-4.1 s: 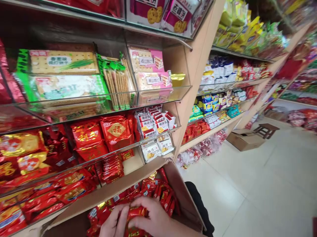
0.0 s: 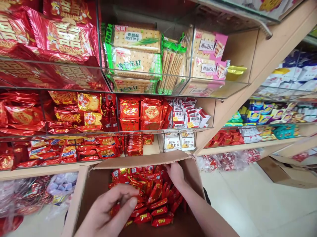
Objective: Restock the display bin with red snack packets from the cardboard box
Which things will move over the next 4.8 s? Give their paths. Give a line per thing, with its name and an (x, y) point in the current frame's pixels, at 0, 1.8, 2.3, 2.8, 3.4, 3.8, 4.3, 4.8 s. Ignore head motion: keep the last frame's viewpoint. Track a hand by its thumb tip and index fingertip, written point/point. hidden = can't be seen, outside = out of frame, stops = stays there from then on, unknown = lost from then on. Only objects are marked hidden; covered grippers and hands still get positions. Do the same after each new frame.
red snack packet: hidden hidden hidden hidden hidden hidden (162, 191) (155, 197)
left hand: (133, 202)/(133, 191) (113, 156)/(112, 160) (113, 156)/(111, 162) (113, 157)/(111, 162) (115, 155)/(112, 160) (114, 157)/(113, 159) (148, 203)/(147, 185) (148, 198)/(150, 186)

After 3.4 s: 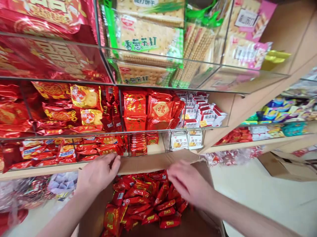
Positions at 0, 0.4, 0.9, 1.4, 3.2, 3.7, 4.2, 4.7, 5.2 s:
red snack packet: hidden hidden (175, 199) (170, 209) hidden hidden hidden (154, 141) (154, 141)
left hand: (119, 157)/(115, 161) (118, 159)/(116, 160) (161, 214)/(158, 192) (161, 209)/(161, 194) (114, 163)/(111, 168) (113, 163)/(112, 169) (113, 163)/(110, 169) (115, 161)/(112, 164) (149, 210)/(150, 197)
right hand: (170, 178)/(165, 176) (182, 169)/(178, 164) (186, 198)/(182, 183) (186, 210)/(183, 211) (143, 129)/(142, 128) (138, 129)/(139, 127) (142, 141)/(142, 137) (165, 194)/(159, 184) (170, 200)/(171, 204)

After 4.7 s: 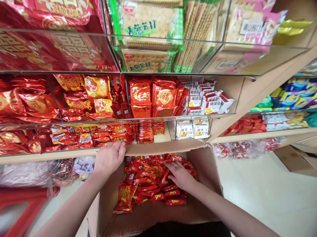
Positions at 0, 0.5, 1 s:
left hand: (125, 144)/(122, 147) (154, 183)/(155, 174) (146, 171)/(147, 183)
right hand: (170, 176)/(164, 167) (173, 177)/(174, 180) (161, 195)/(157, 184)

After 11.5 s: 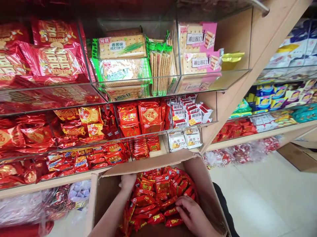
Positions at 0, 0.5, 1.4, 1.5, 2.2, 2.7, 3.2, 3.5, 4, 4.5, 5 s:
red snack packet: hidden (158, 195) (154, 149) (154, 151) (152, 147) stops
left hand: (136, 170)/(136, 170) (155, 192)/(159, 189) (124, 159)/(123, 162) (123, 160)/(123, 163) (122, 160)/(122, 162) (121, 159)/(121, 162) (136, 187)/(141, 178) (134, 184)/(136, 181) (151, 196)/(151, 195) (150, 202)/(147, 180) (155, 209)/(149, 183)
right hand: (179, 207)/(176, 208) (160, 201)/(161, 185) (160, 151)/(158, 147) (158, 153)/(157, 148) (153, 153)/(156, 142) (153, 151)/(153, 145) (180, 208)/(173, 209) (180, 205)/(176, 206) (165, 189)/(162, 197) (167, 233)/(163, 198) (166, 207)/(166, 197)

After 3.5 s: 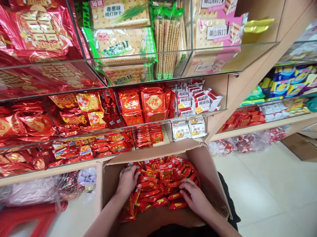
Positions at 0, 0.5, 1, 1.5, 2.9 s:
red snack packet: hidden (161, 187) (162, 192) (162, 192) (156, 138)
left hand: (138, 171)/(139, 169) (155, 184)/(155, 182) (155, 188)/(151, 169) (159, 195)/(153, 171) (123, 153)/(123, 156)
right hand: (183, 191)/(179, 191) (169, 176)/(166, 184) (172, 217)/(168, 185) (170, 194)/(170, 184) (159, 144)/(160, 138)

